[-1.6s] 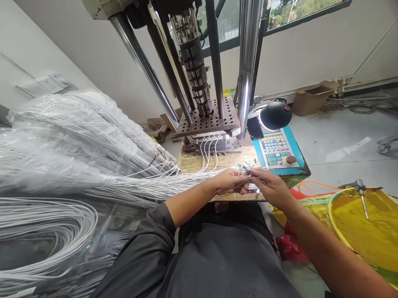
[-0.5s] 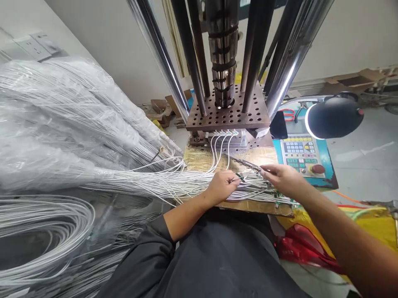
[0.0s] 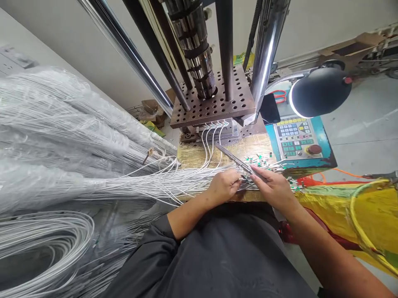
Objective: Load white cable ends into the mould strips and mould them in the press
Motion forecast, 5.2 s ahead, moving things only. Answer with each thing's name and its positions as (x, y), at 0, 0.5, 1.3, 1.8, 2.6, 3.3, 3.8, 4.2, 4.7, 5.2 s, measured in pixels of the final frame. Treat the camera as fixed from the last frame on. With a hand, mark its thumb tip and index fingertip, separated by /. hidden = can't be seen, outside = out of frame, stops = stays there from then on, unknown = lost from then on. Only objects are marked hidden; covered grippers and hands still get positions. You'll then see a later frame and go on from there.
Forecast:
small bunch of white cables: (239, 179) (239, 180) (240, 182) (241, 182) (228, 169) (233, 177) stops
left hand: (242, 181)/(243, 184) (242, 183)/(241, 186) (240, 185)/(241, 187) (240, 185)/(241, 187) (235, 170)/(232, 167) (239, 179)/(237, 184) (242, 179)/(237, 185) (241, 180)/(235, 187) (239, 179)/(230, 188) (239, 179)/(229, 187)
right hand: (253, 175)/(249, 166) (253, 176)/(250, 166) (253, 177)/(250, 167) (253, 178)/(250, 168) (259, 177)/(257, 168) (259, 180)/(255, 170) (259, 181)/(256, 171) (258, 181)/(254, 171) stops

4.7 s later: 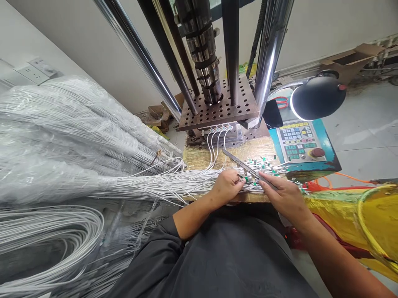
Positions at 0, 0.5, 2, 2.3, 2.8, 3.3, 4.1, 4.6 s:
small bunch of white cables: (240, 179) (239, 179) (227, 171) (233, 173) (235, 174) (235, 174) (235, 176) (234, 179)
left hand: (244, 180)/(235, 188) (244, 180)/(234, 187) (229, 168)/(231, 173) (236, 175)/(237, 178) (241, 177)/(240, 182) (240, 177)/(240, 182) (239, 176)/(239, 179) (239, 174)/(238, 179)

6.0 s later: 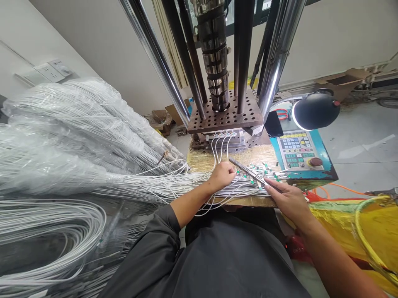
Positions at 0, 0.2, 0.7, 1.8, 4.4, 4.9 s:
small bunch of white cables: (220, 150) (220, 150) (220, 150) (220, 147) hidden (211, 147)
left hand: (234, 174)/(233, 177) (236, 174)/(234, 177) (237, 173)/(236, 174) (223, 146)/(216, 144) unknown

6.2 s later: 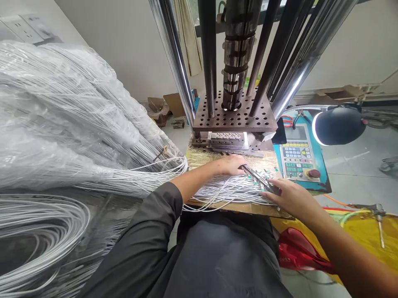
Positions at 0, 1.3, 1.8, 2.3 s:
small bunch of white cables: (229, 182) (222, 148) (221, 148) (218, 159)
left hand: (245, 174)/(247, 170) (222, 134)/(220, 130) (224, 135)/(221, 136) (226, 142)/(228, 141)

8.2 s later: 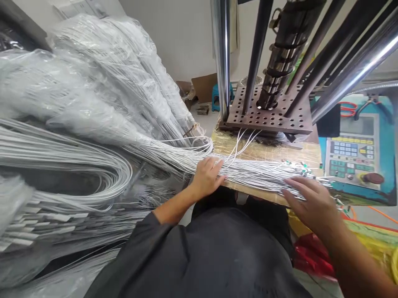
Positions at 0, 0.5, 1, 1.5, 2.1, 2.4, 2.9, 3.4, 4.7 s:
small bunch of white cables: hidden hidden hidden hidden hidden hidden (219, 161) (218, 159) (237, 130)
left hand: (225, 178)/(224, 163) (230, 152)/(226, 157) (218, 142)/(223, 142) (221, 157)/(231, 141) (215, 163)/(213, 165) (213, 161)/(212, 163) (211, 160)/(210, 163) (210, 159)/(211, 161) (230, 144)/(229, 147)
right hand: (285, 194)/(283, 184) (239, 176)/(239, 159) (239, 175)/(239, 159) (241, 175)/(240, 161) (224, 165)/(228, 167) (224, 163)/(228, 166) (224, 165)/(226, 165) (224, 162)/(225, 163) (285, 181)/(303, 160)

